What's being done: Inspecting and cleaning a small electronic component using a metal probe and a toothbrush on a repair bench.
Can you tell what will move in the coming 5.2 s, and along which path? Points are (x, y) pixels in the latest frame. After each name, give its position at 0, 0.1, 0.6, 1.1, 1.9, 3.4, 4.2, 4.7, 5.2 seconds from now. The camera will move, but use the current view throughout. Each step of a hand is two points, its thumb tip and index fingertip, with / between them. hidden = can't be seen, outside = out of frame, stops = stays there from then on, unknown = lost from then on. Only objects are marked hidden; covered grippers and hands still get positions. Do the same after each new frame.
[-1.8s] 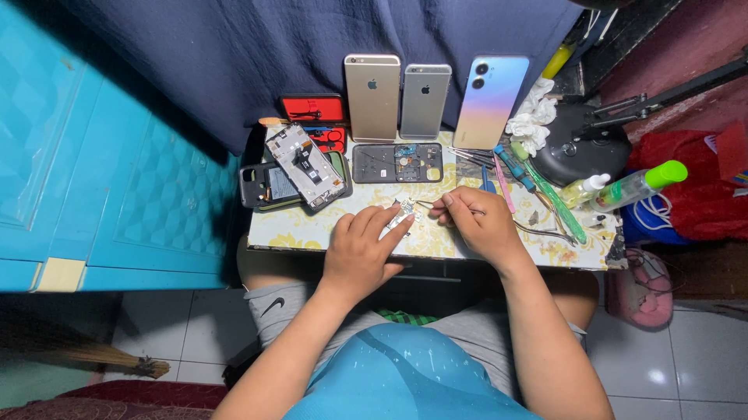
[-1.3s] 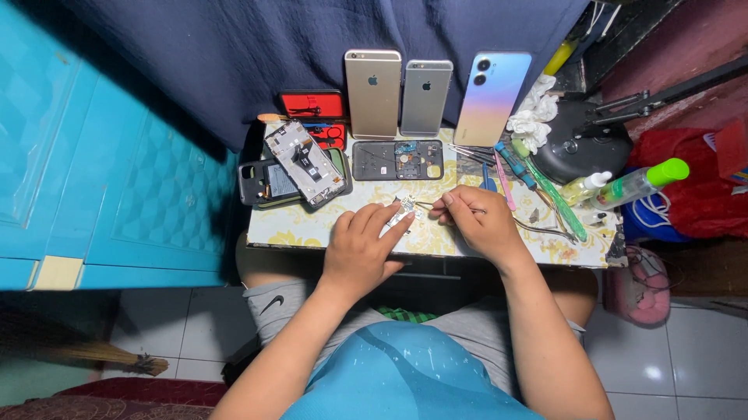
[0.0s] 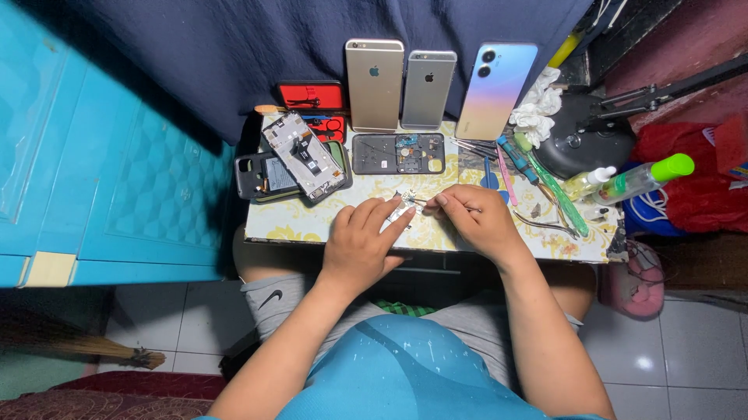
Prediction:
thin metal probe: (443, 205) (441, 207) (440, 207) (443, 201) (484, 186) (485, 197) stops
green toothbrush: (554, 188) (554, 188) (554, 188) (554, 188) (554, 188) (546, 184) (432, 229) (443, 224) (434, 229)
right hand: (437, 196)/(430, 207) (436, 196)/(428, 206) (434, 196)/(427, 207) (438, 193)/(429, 200) (494, 194)/(496, 184) (550, 206)/(570, 206) (455, 256)/(456, 245) (463, 256)/(465, 249) (451, 256)/(454, 249)

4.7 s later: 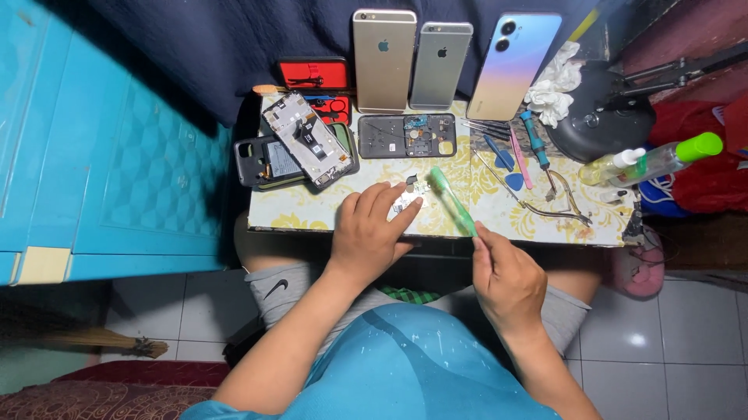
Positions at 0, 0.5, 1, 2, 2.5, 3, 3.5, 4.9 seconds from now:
green toothbrush: (457, 209) (448, 214) (457, 204) (490, 200) (557, 170) (574, 176) stops
crumpled white tissue: (553, 91) (553, 91) (553, 91) (553, 91) (553, 91) (557, 94) (415, 172) (468, 150)
right hand: (479, 242)/(479, 234) (466, 241)/(468, 234) (477, 236)/(481, 231) (505, 231)/(506, 222) (559, 206)/(557, 190) (554, 116)/(562, 99) (422, 194)/(417, 188) (480, 166)/(472, 159)

